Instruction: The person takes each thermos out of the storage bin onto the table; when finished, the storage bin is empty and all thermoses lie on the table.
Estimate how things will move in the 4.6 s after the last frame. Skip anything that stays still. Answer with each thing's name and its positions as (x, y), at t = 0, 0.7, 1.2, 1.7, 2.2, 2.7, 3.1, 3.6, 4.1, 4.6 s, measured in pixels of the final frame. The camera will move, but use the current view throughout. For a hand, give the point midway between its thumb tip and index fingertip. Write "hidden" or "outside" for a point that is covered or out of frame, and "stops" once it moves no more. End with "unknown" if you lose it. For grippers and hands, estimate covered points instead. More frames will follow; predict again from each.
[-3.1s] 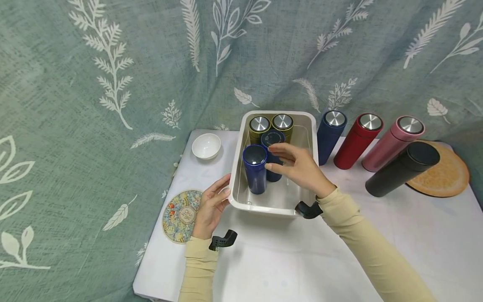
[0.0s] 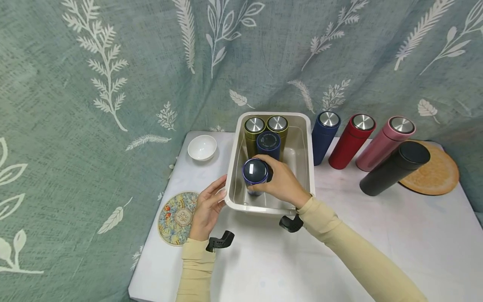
glossy blue thermos: (255, 177) (263, 181) (267, 182) (274, 172) (290, 161) (314, 151) (325, 149) (347, 145) (357, 153) (352, 161)
right hand: (242, 173) (251, 173) (254, 175) (262, 166) (280, 154) (310, 143) (326, 140) (349, 135) (351, 142) (346, 146)

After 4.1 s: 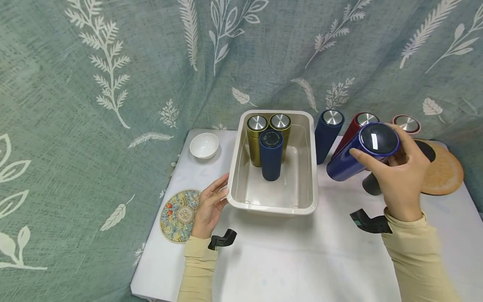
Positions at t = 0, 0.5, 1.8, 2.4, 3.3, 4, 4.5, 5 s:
glossy blue thermos: (361, 152) (356, 161) (358, 166) stops
right hand: (356, 141) (350, 145) (351, 151) (353, 151) (355, 151) (359, 149) (355, 142) (330, 140)

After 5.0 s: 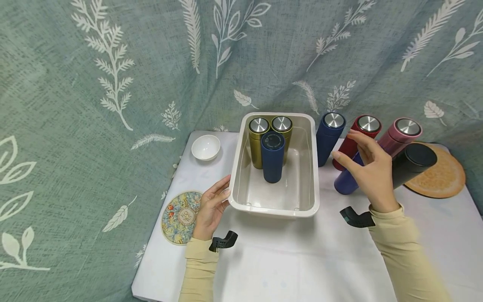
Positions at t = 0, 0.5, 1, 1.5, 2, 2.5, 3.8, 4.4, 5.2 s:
right hand: (332, 142) (307, 140) (295, 140) (286, 143) (279, 145) (273, 145) (268, 144) (267, 146) (265, 147)

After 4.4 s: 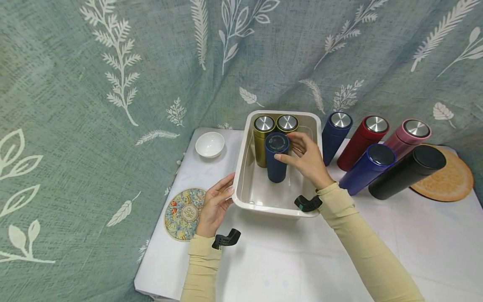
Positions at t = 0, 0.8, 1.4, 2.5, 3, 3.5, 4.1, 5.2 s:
matte navy thermos with dark lid: (277, 158) (279, 159) (280, 161) (284, 163) (288, 160) (298, 155) (310, 150) (356, 146)
right hand: (273, 144) (270, 145) (270, 148) (273, 148) (278, 145) (288, 141) (304, 132) (353, 124)

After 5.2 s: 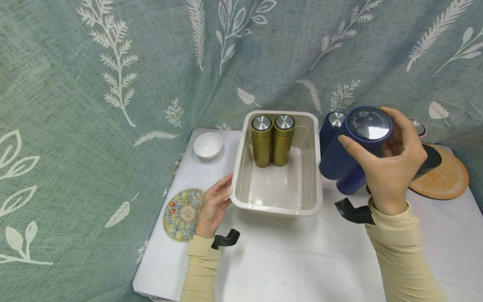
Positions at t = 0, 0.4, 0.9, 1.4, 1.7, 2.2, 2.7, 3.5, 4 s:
matte navy thermos with dark lid: (352, 144) (352, 150) (343, 157) (337, 160) (335, 161) (334, 162) (333, 163) (335, 156) (335, 156)
right hand: (349, 122) (346, 126) (334, 134) (327, 140) (327, 142) (326, 145) (324, 145) (320, 139) (300, 128)

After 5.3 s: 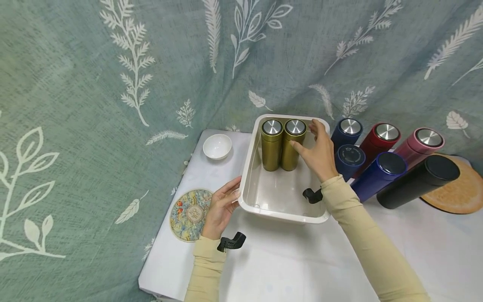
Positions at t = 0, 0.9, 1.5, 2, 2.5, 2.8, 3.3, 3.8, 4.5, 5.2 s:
gold thermos: (292, 145) (292, 145) (293, 145) (294, 146) (297, 147) (297, 147) (298, 152) (296, 155) (318, 152) (373, 173)
right hand: (293, 130) (287, 128) (285, 129) (288, 131) (289, 133) (287, 135) (288, 139) (287, 141) (313, 140) (377, 161)

